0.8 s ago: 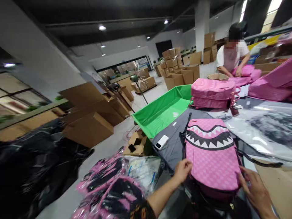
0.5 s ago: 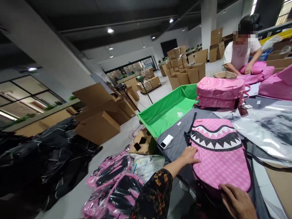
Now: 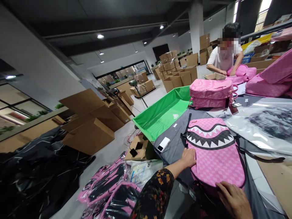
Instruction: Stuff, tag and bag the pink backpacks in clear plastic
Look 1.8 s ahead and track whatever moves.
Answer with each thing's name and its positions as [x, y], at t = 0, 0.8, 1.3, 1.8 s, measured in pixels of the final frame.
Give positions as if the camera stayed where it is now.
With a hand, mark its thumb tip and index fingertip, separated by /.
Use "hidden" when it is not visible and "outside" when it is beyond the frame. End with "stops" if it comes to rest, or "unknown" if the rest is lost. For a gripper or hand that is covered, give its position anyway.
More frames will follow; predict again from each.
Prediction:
pink shark-mouth backpack: [214, 155] [208, 154] [221, 145] [229, 149]
left hand: [196, 160]/[195, 155] [215, 210]/[212, 202] [256, 154]/[253, 160] [256, 103]/[251, 116]
right hand: [221, 192]/[217, 183] [240, 198]/[238, 191] [262, 159]/[249, 152] [245, 145]/[249, 153]

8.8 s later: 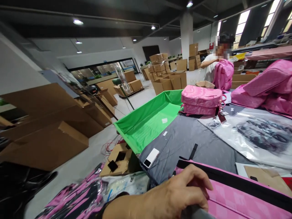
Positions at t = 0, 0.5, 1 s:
pink shark-mouth backpack: [237, 198] [240, 208] [235, 199]
white handle wrapping paper: [201, 214] outside [237, 168]
left hand: outside outside/[193, 210] [198, 164]/[203, 163]

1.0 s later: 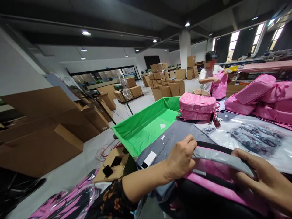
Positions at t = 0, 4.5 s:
pink shark-mouth backpack: [219, 182] [223, 191]
white handle wrapping paper: [221, 158] [206, 208]
left hand: [191, 157]/[194, 154] [184, 206]/[182, 208]

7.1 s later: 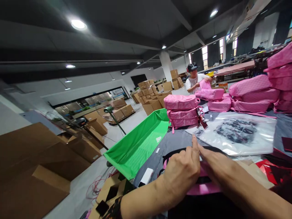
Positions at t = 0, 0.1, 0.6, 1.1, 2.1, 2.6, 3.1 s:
pink shark-mouth backpack: [203, 189] [204, 187] [195, 184] [196, 189] hidden hidden hidden
white handle wrapping paper: [201, 159] [198, 160] [184, 161] [193, 166] hidden hidden hidden
left hand: [188, 156]/[195, 140] [190, 151]/[195, 134] [186, 135]/[191, 146] [207, 146]/[209, 170] unknown
right hand: [212, 162]/[196, 147] [203, 151]/[191, 148] [203, 144]/[191, 143] [216, 153]/[198, 145] unknown

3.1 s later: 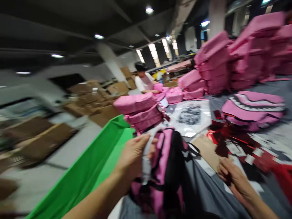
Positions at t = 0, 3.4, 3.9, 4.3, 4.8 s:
pink shark-mouth backpack: hidden [145, 173] [142, 171] [157, 163] [157, 164]
white handle wrapping paper: hidden [138, 155] [138, 155] [141, 143] [140, 147]

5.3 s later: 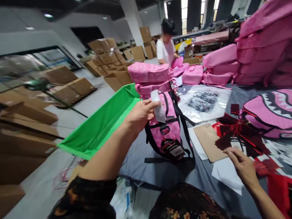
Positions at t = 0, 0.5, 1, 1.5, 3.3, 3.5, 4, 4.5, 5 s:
white tissue paper sheet: [227, 173] [226, 172] [226, 172] [230, 175] [188, 160] [160, 179] [174, 154] [180, 144] [173, 148]
black barcode hang tag: [175, 150] [175, 150] [175, 150] [175, 150] [154, 160] [174, 160] [170, 152] [170, 152] [155, 159]
left hand: [165, 104]/[161, 105] [163, 102]/[162, 102] [167, 108]/[159, 112] [193, 173]/[205, 172] [147, 144]/[152, 141] [155, 151]/[160, 140] [158, 140]/[151, 132] [154, 127]/[158, 129] [154, 119]/[157, 125]
right hand: [228, 154]/[225, 156] [229, 177]/[229, 175] [229, 172]/[228, 175] [233, 164]/[234, 168] [185, 161]/[192, 163] [175, 133]/[173, 135] [173, 128]/[175, 125] [173, 125]/[185, 127] [153, 124]/[171, 125]

